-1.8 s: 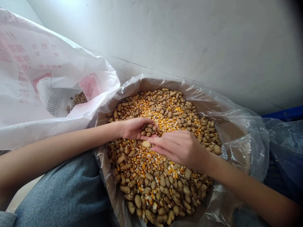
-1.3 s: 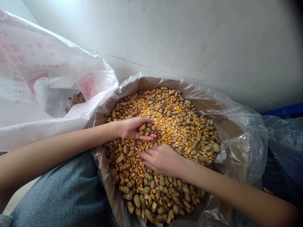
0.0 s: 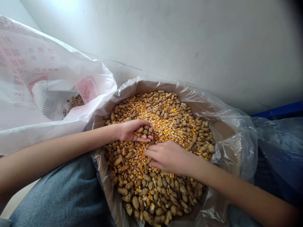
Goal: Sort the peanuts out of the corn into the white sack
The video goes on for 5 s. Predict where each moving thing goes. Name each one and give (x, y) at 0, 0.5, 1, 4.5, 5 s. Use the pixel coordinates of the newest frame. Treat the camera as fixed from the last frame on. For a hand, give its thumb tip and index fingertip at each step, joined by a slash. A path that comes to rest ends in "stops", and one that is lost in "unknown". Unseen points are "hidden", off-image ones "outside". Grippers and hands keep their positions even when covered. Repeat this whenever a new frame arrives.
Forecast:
handful of peanuts: (144, 132) (142, 132) (154, 133) hidden hidden
left hand: (151, 125)/(154, 129) (153, 126)/(153, 127) (162, 126)/(164, 126) unknown
right hand: (151, 160)/(149, 157) (153, 165)/(147, 156) (163, 135)/(163, 128) (184, 125)/(181, 118) (181, 126)/(176, 118)

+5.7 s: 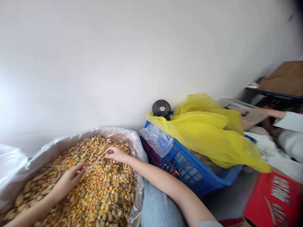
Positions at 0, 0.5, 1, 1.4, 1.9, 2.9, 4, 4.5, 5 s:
handful of peanuts: hidden hidden (113, 157) (95, 167) (92, 175) (83, 175) (85, 184) (86, 180) (85, 179)
left hand: (87, 170)/(90, 167) (83, 163)/(87, 163) (85, 162)/(88, 160) (93, 164)/(102, 167) (93, 166)/(98, 166) (86, 166)/(90, 164) (92, 169)/(93, 171) (92, 168)/(96, 169) (89, 168)/(94, 167)
right hand: (106, 157)/(104, 155) (111, 150)/(108, 150) (109, 150)/(107, 151) (96, 147)/(89, 154) (110, 134)/(98, 142) (102, 168)/(94, 166) (82, 181)/(76, 179) (83, 221)/(74, 219) outside

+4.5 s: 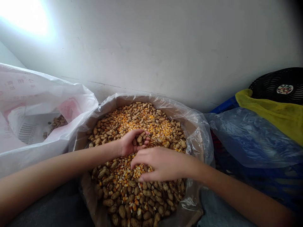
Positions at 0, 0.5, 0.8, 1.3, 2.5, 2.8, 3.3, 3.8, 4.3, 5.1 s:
handful of peanuts: (140, 140) (138, 138) (137, 138) (135, 135) (134, 135) (135, 133) stops
handful of peanuts: hidden hidden hidden (139, 153) (142, 147) (142, 147) (146, 148) (148, 139) hidden hidden
left hand: (145, 132)/(150, 134) (143, 131)/(147, 132) (141, 131)/(146, 132) (140, 128)/(143, 130) (140, 128)/(143, 130) (139, 128)/(144, 131) (139, 128)/(143, 130) (138, 126)/(142, 125) stops
right hand: (142, 179)/(132, 170) (135, 191)/(128, 179) (140, 189)/(129, 175) (135, 139)/(127, 149) (137, 137)/(127, 142) (137, 138)/(129, 140) (138, 142)/(131, 137) (139, 140)/(140, 144) (139, 142)/(137, 140) (141, 142)/(140, 143)

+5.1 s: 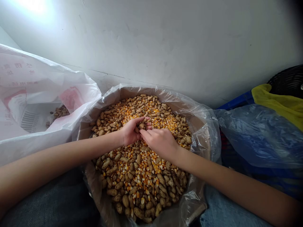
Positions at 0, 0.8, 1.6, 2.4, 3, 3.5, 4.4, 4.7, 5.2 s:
handful of peanuts: (141, 126) (140, 126) (137, 125) (140, 135) (144, 138) (148, 141) hidden hidden hidden
left hand: (145, 120)/(149, 119) (144, 118)/(147, 118) (140, 117)/(143, 117) (148, 126)/(151, 129) unknown
right hand: (147, 135)/(145, 137) (144, 137)/(145, 138) (150, 126)/(145, 139) (147, 137)/(142, 131) (145, 141)/(144, 144) (155, 127)/(148, 135) (151, 127)/(144, 134) (143, 145)/(139, 146) (141, 161)/(138, 159)

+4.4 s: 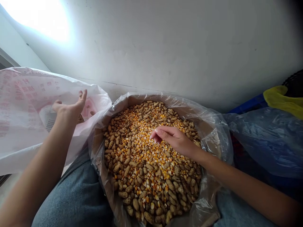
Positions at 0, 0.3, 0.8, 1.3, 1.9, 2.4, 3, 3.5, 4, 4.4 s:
handful of peanuts: hidden hidden hidden (142, 136) (144, 147) (140, 141) stops
right hand: (158, 133)/(152, 139) (151, 150)/(147, 150) (150, 165)/(147, 163) (148, 172)/(147, 169) (149, 166)/(149, 164) (142, 182)/(138, 180) (144, 174)/(143, 173) (136, 170)/(131, 167) (142, 154)/(137, 155) (173, 189)/(162, 183)

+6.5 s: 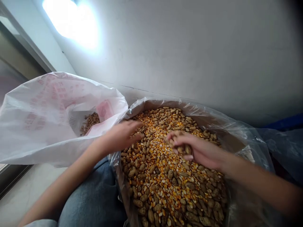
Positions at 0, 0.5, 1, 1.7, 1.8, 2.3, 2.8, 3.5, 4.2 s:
handful of peanuts: hidden hidden hidden (161, 137) (160, 134) (159, 130) (150, 126) (155, 131) (156, 132)
left hand: (140, 136)/(141, 126) (141, 144)/(144, 142) (140, 126)/(141, 123) (164, 129)/(168, 131) (163, 130)/(167, 131) (159, 124)/(163, 125) (151, 122)/(154, 122) (158, 125)/(161, 126) (158, 125)/(162, 126)
right hand: (170, 143)/(166, 138) (132, 111)/(132, 107) (190, 131)/(186, 130) (174, 126)/(169, 121) (173, 127)/(167, 121) (166, 122)/(160, 120) (162, 125)/(158, 120) (176, 130)/(171, 128) (184, 131)/(180, 125)

